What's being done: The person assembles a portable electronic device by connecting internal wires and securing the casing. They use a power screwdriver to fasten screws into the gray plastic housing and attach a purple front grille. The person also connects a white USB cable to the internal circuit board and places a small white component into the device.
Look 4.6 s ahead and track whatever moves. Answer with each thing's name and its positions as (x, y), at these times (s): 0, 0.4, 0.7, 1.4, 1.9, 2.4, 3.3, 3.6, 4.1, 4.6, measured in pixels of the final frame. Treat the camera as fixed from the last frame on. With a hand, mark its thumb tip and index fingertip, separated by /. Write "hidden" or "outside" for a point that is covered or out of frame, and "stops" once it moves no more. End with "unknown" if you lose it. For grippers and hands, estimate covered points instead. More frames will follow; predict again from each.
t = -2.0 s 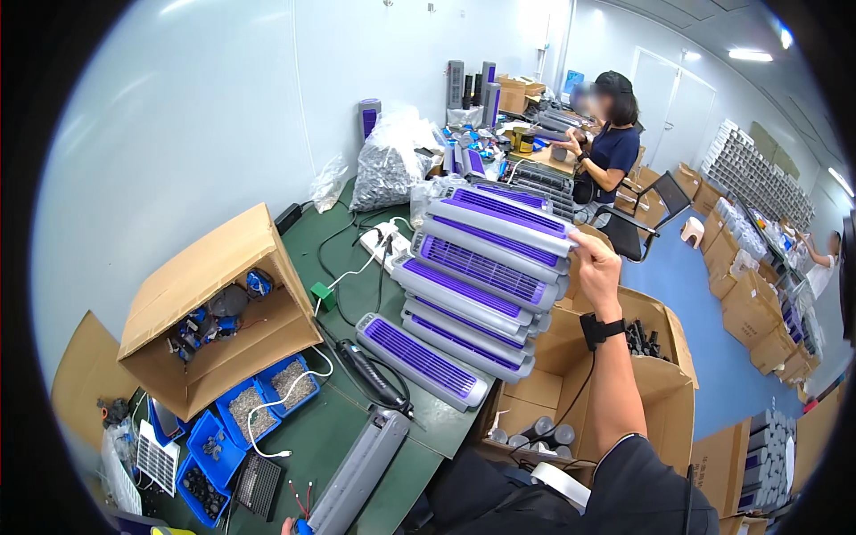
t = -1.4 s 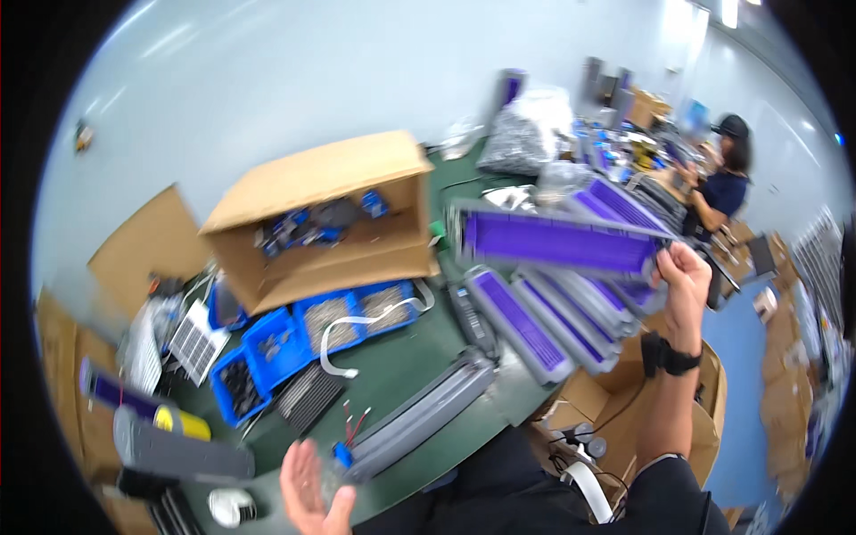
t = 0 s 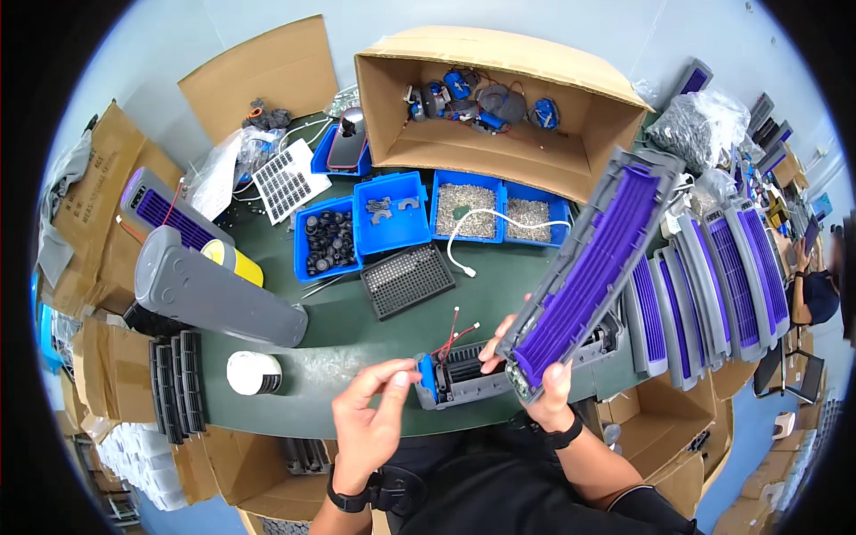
purple front grille with gray frame: (595, 274) (608, 293) (617, 300) (618, 333) (615, 345) (617, 359) (609, 355) (597, 345) (606, 361) (604, 376)
left hand: (407, 376)/(408, 361) (453, 354)/(455, 336) (437, 393)/(431, 384) (419, 380)/(423, 366) (435, 400)/(442, 392) (484, 391)/(483, 381) (468, 398)/(468, 395) (478, 406)/(480, 407) (477, 411)/(475, 415) (481, 414)/(475, 421)
right hand: (552, 368)/(526, 291) (533, 405)/(533, 308) (515, 419)/(530, 313) (500, 432)/(536, 320) (521, 429)/(543, 320) (504, 449)/(538, 331) (537, 451)/(547, 324) (582, 422)/(552, 316) (525, 458)/(545, 330) (501, 469)/(532, 338)

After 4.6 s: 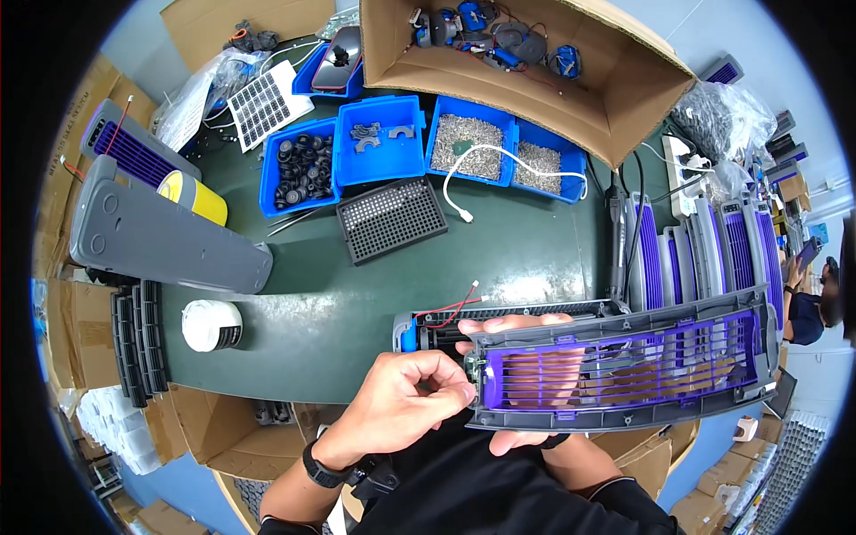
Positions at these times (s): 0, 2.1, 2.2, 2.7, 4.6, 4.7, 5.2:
purple front grille with gray frame: (626, 368) (626, 364) (625, 363) (616, 343) (626, 405) (623, 427) (611, 425)
gray fan housing with rotor and wires: (498, 321) (498, 321) (498, 321) (498, 321) (498, 321) (498, 321) (538, 363)
left hand: (471, 390)/(462, 396) (467, 378)/(454, 341) (467, 377)/(455, 341) (465, 370)/(456, 342) (447, 370)/(433, 343) (474, 374)/(473, 320) (526, 371)/(525, 327)
right hand: (493, 460)/(547, 310) (503, 443)/(541, 304) (505, 441)/(538, 303) (530, 414)/(556, 288) (517, 441)/(550, 364) (516, 454)/(543, 393) (520, 456)/(534, 400)

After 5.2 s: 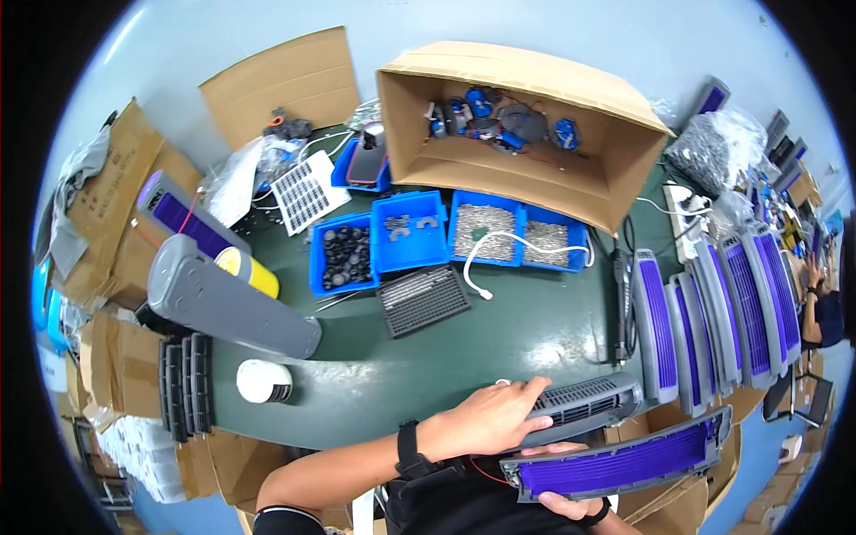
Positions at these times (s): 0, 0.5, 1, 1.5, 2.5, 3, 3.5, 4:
purple front grille with gray frame: (625, 464) (601, 425) (549, 400) (547, 400) (549, 403) (546, 403) (532, 400) (521, 424)
gray fan housing with rotor and wires: (551, 413) (487, 350) (484, 374) (477, 379) stops
black perforated screw tray: (423, 300) (423, 300) (423, 300) (428, 294) (441, 315) (428, 302) stops
left hand: (544, 423)/(544, 385) (465, 390)/(450, 337) (474, 393)/(453, 333) (443, 322)/(407, 275) (424, 342)/(392, 278) (429, 364)/(383, 295) (395, 341)/(369, 293) (393, 356)/(375, 325)
right hand: (540, 498)/(552, 447) (541, 464)/(543, 415) (502, 449)/(510, 424) (500, 451)/(505, 425) (500, 455)/(505, 425) (499, 449)/(501, 429) (504, 466)/(506, 454) (587, 377)/(589, 331)

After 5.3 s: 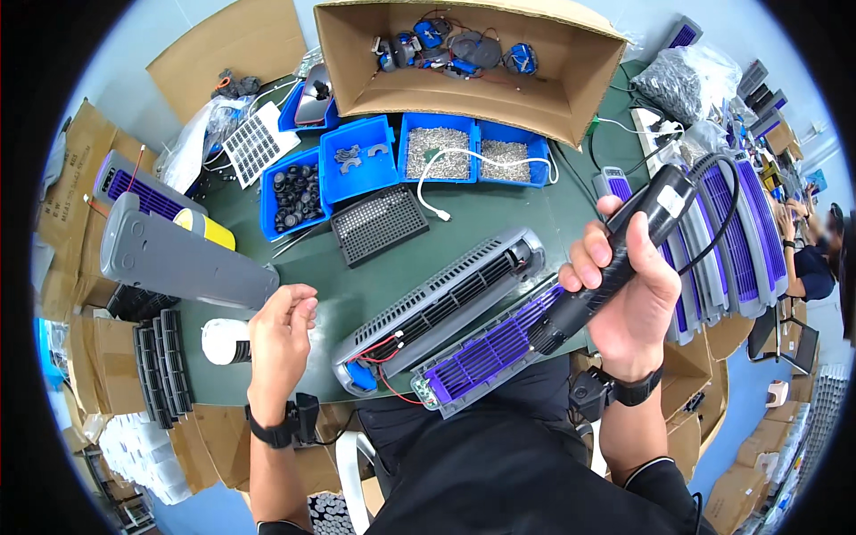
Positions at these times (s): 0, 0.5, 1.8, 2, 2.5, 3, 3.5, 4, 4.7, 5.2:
black electric screwdriver: (615, 261) (589, 283) (580, 296) (551, 308) (556, 330) (556, 336) (615, 327) (608, 318) (572, 345) (558, 355)
left hand: (312, 301)/(315, 297) (466, 384)/(463, 379) (353, 337)/(344, 306) (505, 416)/(480, 373) (519, 446)/(490, 442) (531, 450)/(508, 435) (345, 326)/(335, 315) (349, 369)/(340, 366) (447, 418)/(420, 409) (455, 424)/(421, 395)
right hand: (648, 218)/(608, 200) (635, 231)/(596, 220) (653, 268)/(584, 264) (630, 284)/(554, 279) (622, 344)/(570, 345) (632, 354)/(576, 351) (727, 306)/(604, 298) (722, 299)/(615, 262) (713, 300)/(569, 306) (702, 337)/(531, 330)

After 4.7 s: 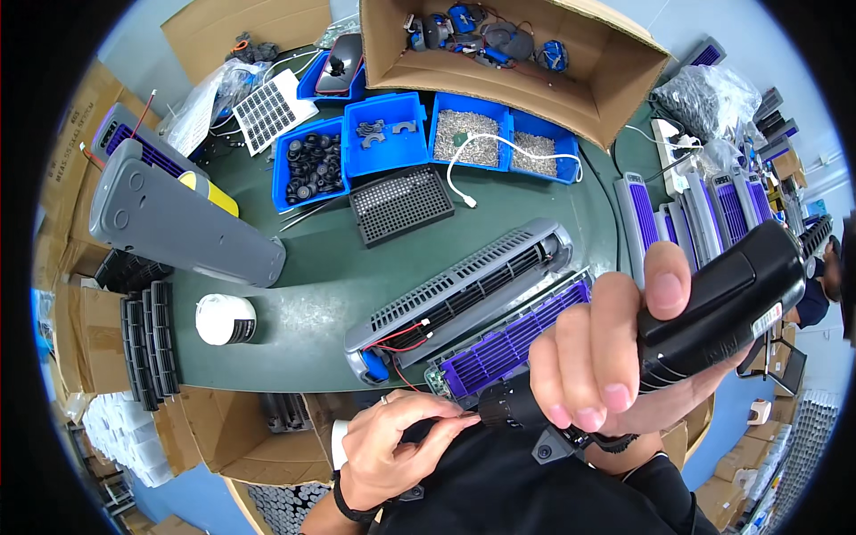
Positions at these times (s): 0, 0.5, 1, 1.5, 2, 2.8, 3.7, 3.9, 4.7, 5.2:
purple front grille with gray frame: (516, 341) (516, 341) (516, 341) (523, 322) stops
gray fan housing with rotor and wires: (463, 297) (463, 297) (463, 297) (457, 275) (472, 258) stops
black electric screwdriver: (655, 341) (647, 352) (674, 315) (670, 314) (573, 292) (475, 283) (470, 277) (470, 265) (460, 281) (480, 286)
left hand: (470, 416)/(447, 406) (477, 421)/(448, 390) (454, 425)/(421, 397) (456, 378)/(431, 331) (491, 364)/(457, 305) (494, 362)/(454, 303) stops
right hand: (763, 306)/(673, 302) (755, 337)/(632, 325) (763, 330)/(678, 278) (765, 329)/(668, 263) (657, 347)/(536, 240) (500, 336)/(476, 246) (448, 316)/(454, 254) (426, 301)/(447, 260) (430, 331)/(443, 290) (447, 341)/(438, 285)

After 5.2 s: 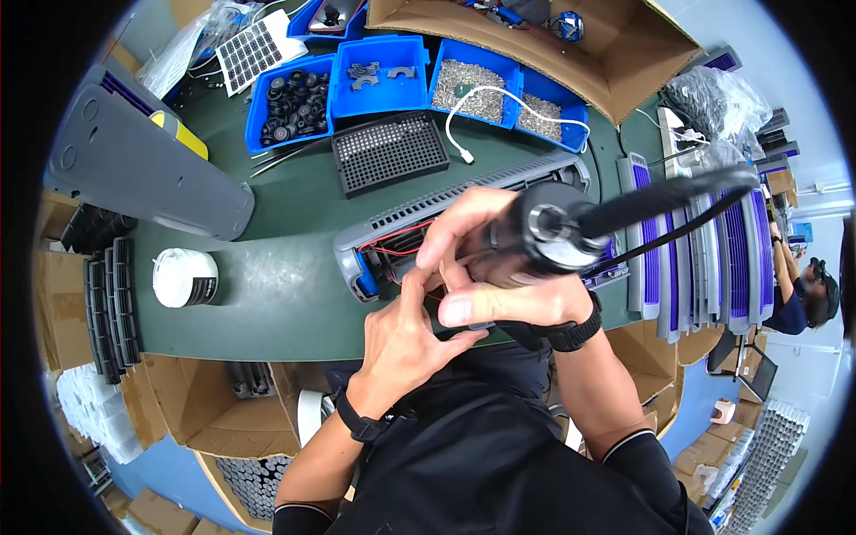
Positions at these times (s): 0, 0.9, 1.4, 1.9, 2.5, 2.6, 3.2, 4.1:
purple front grille with gray frame: (522, 288) (522, 288) (522, 288) (522, 288) (528, 286) (536, 289) (603, 293) (590, 348)
black electric screwdriver: (528, 241) (623, 206) (620, 200) (630, 214) stops
left hand: (471, 335)/(433, 264) (431, 371)/(393, 287) (415, 349)/(395, 305) (446, 229)/(430, 192) (490, 338)/(509, 299) (493, 341)/(512, 302) (421, 238)/(424, 224) (412, 283)/(400, 290)
right hand: (442, 311)/(434, 242) (616, 215)/(631, 186) (602, 239)/(618, 200) (536, 319)/(555, 281) (535, 327)/(512, 311) (537, 328)/(511, 308) (515, 322)/(555, 214) (495, 381)/(555, 267)

